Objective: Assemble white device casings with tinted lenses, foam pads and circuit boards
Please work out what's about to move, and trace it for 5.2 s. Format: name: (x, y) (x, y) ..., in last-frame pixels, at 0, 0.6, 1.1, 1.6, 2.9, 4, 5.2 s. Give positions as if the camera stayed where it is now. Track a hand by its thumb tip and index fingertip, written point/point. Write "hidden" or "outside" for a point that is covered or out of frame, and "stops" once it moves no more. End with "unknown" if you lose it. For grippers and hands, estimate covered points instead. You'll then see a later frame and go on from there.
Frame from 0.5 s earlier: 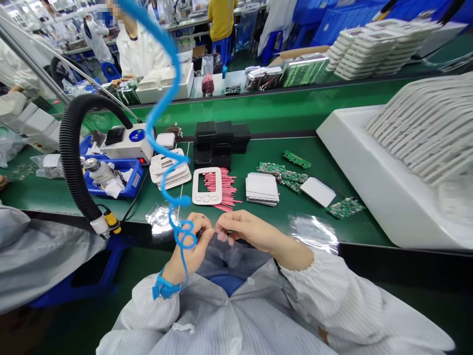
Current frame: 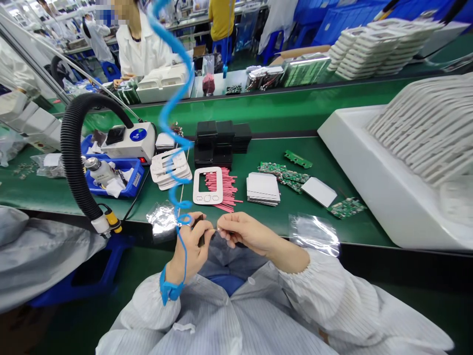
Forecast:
tinted lens: (201, 235) (198, 232) (195, 235) (199, 237) (150, 252) (191, 239) (198, 240)
left hand: (209, 230)/(213, 232) (204, 230)/(212, 229) (201, 233)/(211, 233) (204, 236)/(214, 235) (153, 232)/(155, 239) (171, 217)/(195, 217) (176, 215)/(207, 215)
right hand: (215, 222)/(222, 233) (214, 227)/(225, 235) (215, 228)/(221, 235) (218, 235)/(221, 240) (199, 224)/(178, 221) (224, 222)/(227, 228) (203, 234)/(212, 241)

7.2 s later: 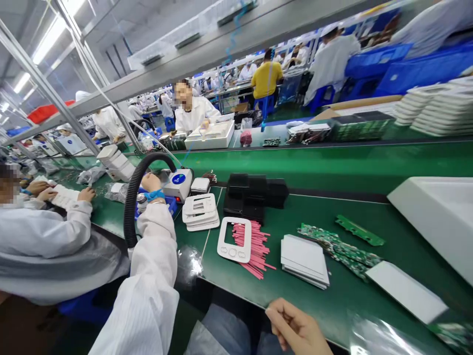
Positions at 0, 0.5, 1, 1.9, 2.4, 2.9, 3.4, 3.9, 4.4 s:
tinted lens: hidden hidden hidden hidden (226, 267) (256, 320) (257, 327) (253, 321) (254, 318)
white device casing: (234, 240) (234, 240) (234, 240) (220, 241) stops
right hand: (266, 307)/(271, 328) (266, 303)/(271, 325) (276, 301)/(280, 315) (257, 215)/(256, 217) (246, 288)/(227, 271) (239, 312)/(243, 292) (250, 308)/(250, 292) (274, 306)/(267, 313) (273, 302)/(270, 311)

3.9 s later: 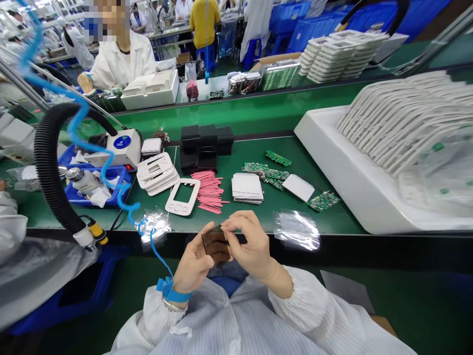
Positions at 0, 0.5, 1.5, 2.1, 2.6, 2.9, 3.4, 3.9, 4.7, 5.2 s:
tinted lens: (217, 246) (217, 243) (217, 241) (192, 231) (222, 238) (223, 248) (224, 238) (214, 237) (237, 233) (226, 260)
white device casing: (183, 196) (183, 196) (183, 196) (183, 196) (183, 196) (183, 196) (183, 196) (183, 196) (176, 211) (184, 219)
left hand: (213, 259)/(214, 224) (216, 261)/(213, 225) (219, 260)/(215, 224) (192, 239)/(187, 212) (227, 257)/(207, 212) (209, 231)/(211, 223) (208, 229)/(213, 224) (182, 233)/(189, 234) (158, 207)/(169, 210) (189, 239)/(195, 197)
right hand: (230, 228)/(226, 235) (229, 226)/(228, 233) (229, 224)/(229, 231) (230, 230)/(240, 234) (220, 248)/(215, 220) (235, 262)/(211, 231) (218, 263)/(210, 227) (221, 243)/(212, 222) (240, 248)/(223, 223) (234, 257)/(209, 247)

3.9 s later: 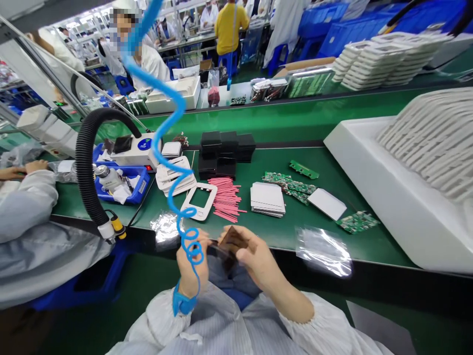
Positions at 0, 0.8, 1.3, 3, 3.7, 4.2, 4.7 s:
tinted lens: (231, 246) (258, 245) (245, 272) (207, 225) (208, 226) (207, 221) (205, 222)
white device casing: (199, 201) (193, 213) (203, 223) (207, 222) stops
left hand: (197, 236)/(205, 238) (176, 208)/(186, 213) (208, 245)/(214, 202) (178, 214)/(225, 215) (179, 216)/(224, 216) (189, 218)/(218, 214) (192, 218)/(216, 215)
right hand: (240, 253)/(229, 230) (261, 262)/(242, 232) (255, 270)/(226, 255) unknown

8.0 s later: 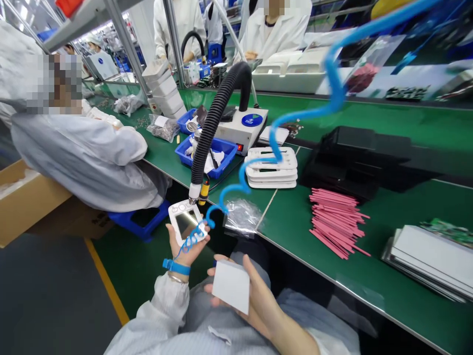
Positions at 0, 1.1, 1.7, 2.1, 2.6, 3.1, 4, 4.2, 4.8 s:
tinted lens: (188, 225) (311, 273) hidden hidden hidden hidden hidden hidden hidden
white device casing: (187, 223) (312, 269) (342, 301) (327, 252) (327, 253) (328, 251) (322, 272) (321, 278) (345, 322)
white backing pad with wires: (231, 286) outside (369, 279) (360, 257) (371, 260) (342, 259) (324, 279) (323, 284) (344, 329)
left hand: (169, 222)/(199, 215) (267, 237)/(356, 285) (329, 256)/(374, 285) (298, 222)/(341, 232) (291, 224)/(333, 227) (296, 222)/(334, 226) (318, 259)/(334, 224) (321, 268)/(333, 227) (354, 320)/(373, 268)
right hand: (240, 252)/(216, 256) outside (355, 302)/(347, 256) (337, 284)/(345, 236) (354, 273)/(383, 237) (345, 278)/(363, 239) unknown

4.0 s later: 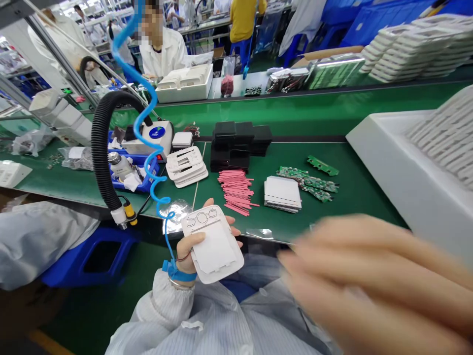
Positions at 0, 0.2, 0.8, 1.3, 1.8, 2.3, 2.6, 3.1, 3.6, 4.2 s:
white device casing: (212, 244) (211, 248) (225, 272) (217, 259) (216, 246) (217, 246) (222, 255) (223, 256) (226, 253) (220, 254)
white backing pad with wires: (214, 248) (212, 252) (225, 278) (216, 264) (218, 250) (219, 252) (223, 261) (226, 263) (228, 260) (220, 260)
thin pink strip: hidden hidden hidden hidden (237, 194) (217, 231) (225, 235) (228, 239) (230, 235) (217, 237)
left hand: (205, 235)/(214, 203) (205, 242)/(214, 206) (223, 268)/(238, 223) (210, 249)/(225, 214) (212, 235)/(216, 206) (220, 238)/(218, 207) (219, 234)/(228, 222) (221, 238)/(225, 212) (225, 239)/(227, 211) (197, 223)/(225, 213)

